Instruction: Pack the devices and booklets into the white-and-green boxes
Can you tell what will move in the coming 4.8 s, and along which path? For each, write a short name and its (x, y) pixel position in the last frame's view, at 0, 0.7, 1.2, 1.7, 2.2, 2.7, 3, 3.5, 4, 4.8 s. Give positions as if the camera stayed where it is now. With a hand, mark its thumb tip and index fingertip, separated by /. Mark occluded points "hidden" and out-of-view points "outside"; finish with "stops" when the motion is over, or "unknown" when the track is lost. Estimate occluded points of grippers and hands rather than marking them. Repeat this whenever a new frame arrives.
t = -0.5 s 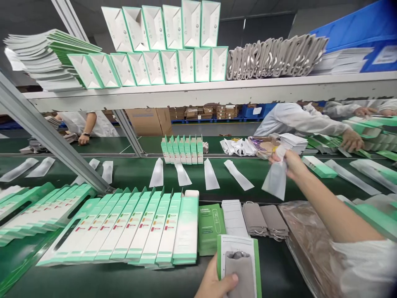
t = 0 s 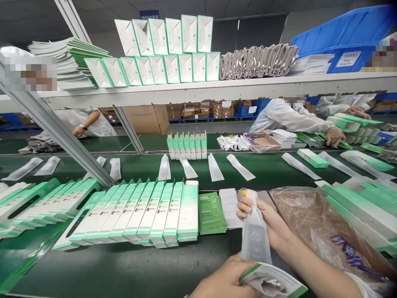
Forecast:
green booklet with white leaflet: (273, 280) (260, 280) (234, 254) (226, 253) (233, 231) (228, 241) (230, 249) (232, 247) (242, 236) (254, 218)
grey drawstring pouch: (270, 286) (256, 276) (232, 247) hidden hidden hidden hidden hidden hidden hidden
device in white plastic sleeve: (254, 230) (246, 234) (266, 219) (235, 245) (237, 227) (231, 237) (232, 243) (237, 242) (247, 233) (264, 206)
white-and-green box: (78, 221) (78, 221) (78, 221) (78, 221) (78, 221) (78, 221) (78, 221) (82, 217) (86, 286) (235, 274)
left hand: (261, 289)/(275, 277) (250, 286)/(263, 268) (231, 245)/(228, 232) (221, 226)/(224, 223) (242, 252)/(226, 217) (233, 277)/(212, 221) (109, 202)/(97, 198) (87, 219)/(84, 215) outside/(86, 261) outside/(237, 238)
right hand: (246, 197)/(254, 200) (247, 212)/(245, 215) (264, 201)/(265, 191) (231, 226)/(231, 210) (229, 233)/(234, 216) (229, 232)/(232, 219) (230, 229)/(231, 220) (231, 234)/(233, 221) (240, 228)/(237, 216) (260, 203)/(251, 189)

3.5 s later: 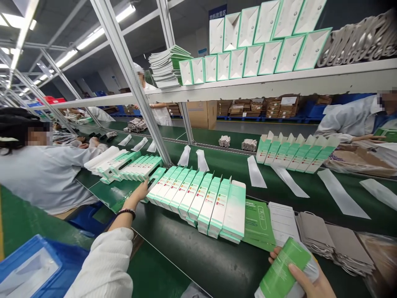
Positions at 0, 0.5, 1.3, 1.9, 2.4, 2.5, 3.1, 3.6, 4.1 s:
green booklet with white leaflet: (284, 272) (307, 268) (348, 260) (290, 266) (289, 279) (292, 279) (284, 272) (282, 260) hidden
device in white plastic sleeve: (308, 273) (343, 278) (394, 265) (300, 261) hidden hidden hidden hidden hidden
white-and-green box: (153, 181) (159, 231) outside (293, 284) (295, 281) (296, 281) (290, 274) (286, 259) (286, 257)
purple battery pack: hidden hidden hidden hidden hidden hidden outside (308, 268) (284, 255)
left hand: (156, 184)/(154, 180) (144, 245)/(158, 214) outside/(301, 268) outside/(298, 258) outside/(300, 265) outside/(302, 268) (293, 289)/(293, 260) (298, 278)/(286, 245) (277, 256)/(279, 234)
right hand: (288, 257)/(288, 243) (307, 258)/(299, 240) (369, 246)/(345, 218) (294, 279)/(291, 231) (299, 289)/(289, 270) (300, 292)/(290, 273) outside (321, 278)/(319, 259) (295, 257)/(287, 237)

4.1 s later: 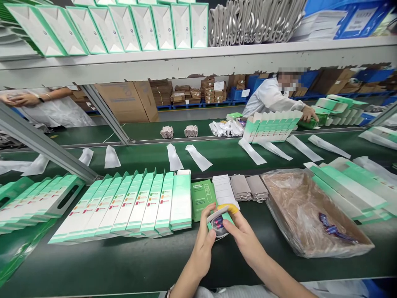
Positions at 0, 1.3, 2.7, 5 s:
white-and-green box: (219, 223) (223, 226) (251, 140) (330, 143)
green booklet with white leaflet: hidden hidden (205, 200) (234, 241)
left hand: (212, 228)/(214, 206) (217, 237)/(220, 233) (220, 242)/(223, 238) (229, 228)/(230, 224)
right hand: (225, 219)/(220, 206) (232, 233)/(220, 228) (243, 150)/(244, 153) (241, 206)/(234, 199)

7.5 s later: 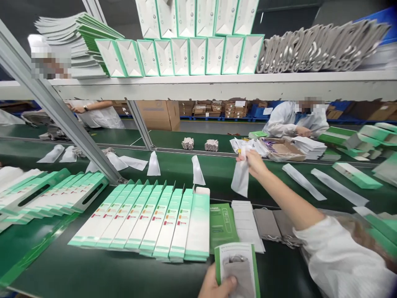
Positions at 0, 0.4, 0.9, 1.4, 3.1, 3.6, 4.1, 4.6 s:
green booklet with white leaflet: (237, 267) outside outside outside (251, 294) (261, 296) outside (289, 260)
grey drawstring pouch: (238, 277) outside outside hidden hidden hidden hidden hidden
device in white plastic sleeve: (241, 175) (297, 279) (287, 287) outside (272, 285) (283, 276) outside (334, 255)
white-and-green box: (96, 216) (96, 216) (96, 216) (96, 216) (101, 214) (84, 200) outside outside
left hand: (235, 275)/(231, 260) outside/(281, 293) outside (252, 281)/(246, 263) (110, 211)/(100, 214) (75, 225)/(71, 206) outside/(243, 273) outside/(256, 270)
right hand: (235, 149)/(233, 153) (276, 212)/(285, 220) (281, 257)/(268, 236) (265, 277)/(256, 244) (257, 271)/(249, 251) (267, 270)/(256, 251) outside/(265, 278) (302, 246)/(281, 229)

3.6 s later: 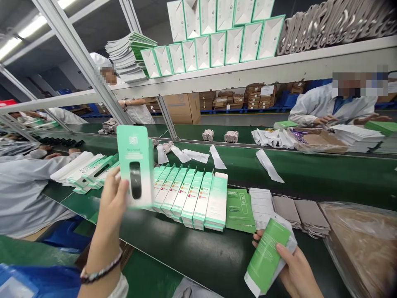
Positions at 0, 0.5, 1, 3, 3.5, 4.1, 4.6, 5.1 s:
green booklet with white leaflet: (268, 257) (279, 268) (294, 223) hidden (253, 246) (257, 247) stops
device in white plastic sleeve: (287, 236) (301, 238) (320, 204) hidden (255, 244) (259, 245) stops
white-and-green box: (136, 167) (241, 260) (265, 279) hidden (255, 245) (258, 245) stops
left hand: (133, 181)/(128, 170) (242, 261)/(252, 232) outside/(265, 237) unknown
right hand: (275, 237)/(268, 226) (288, 258)/(271, 237) (307, 212)/(290, 201) unknown

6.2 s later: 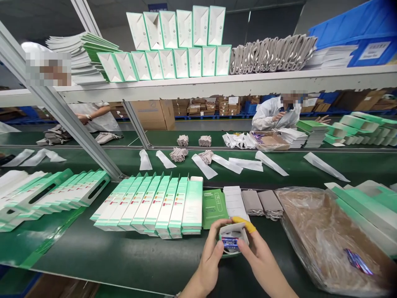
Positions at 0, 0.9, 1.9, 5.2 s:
white-and-green box: (232, 240) (237, 246) (233, 248) (255, 158)
green booklet with white leaflet: (215, 209) (215, 209) (215, 209) (232, 257)
left hand: (220, 238)/(228, 223) (238, 281)/(233, 254) (228, 259)/(230, 257) (226, 242)/(239, 246)
right hand: (238, 241)/(236, 219) (249, 247)/(239, 241) (243, 264)/(236, 249) unknown

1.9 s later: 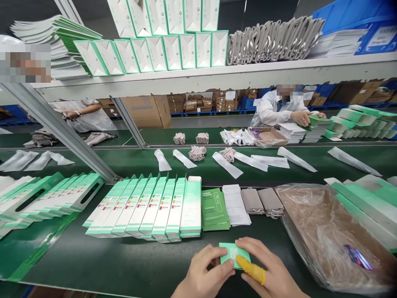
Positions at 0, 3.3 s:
white-and-green box: (234, 257) (254, 156)
green booklet with white leaflet: (215, 209) (233, 259)
left hand: (230, 265)/(232, 263) (227, 244)/(240, 247)

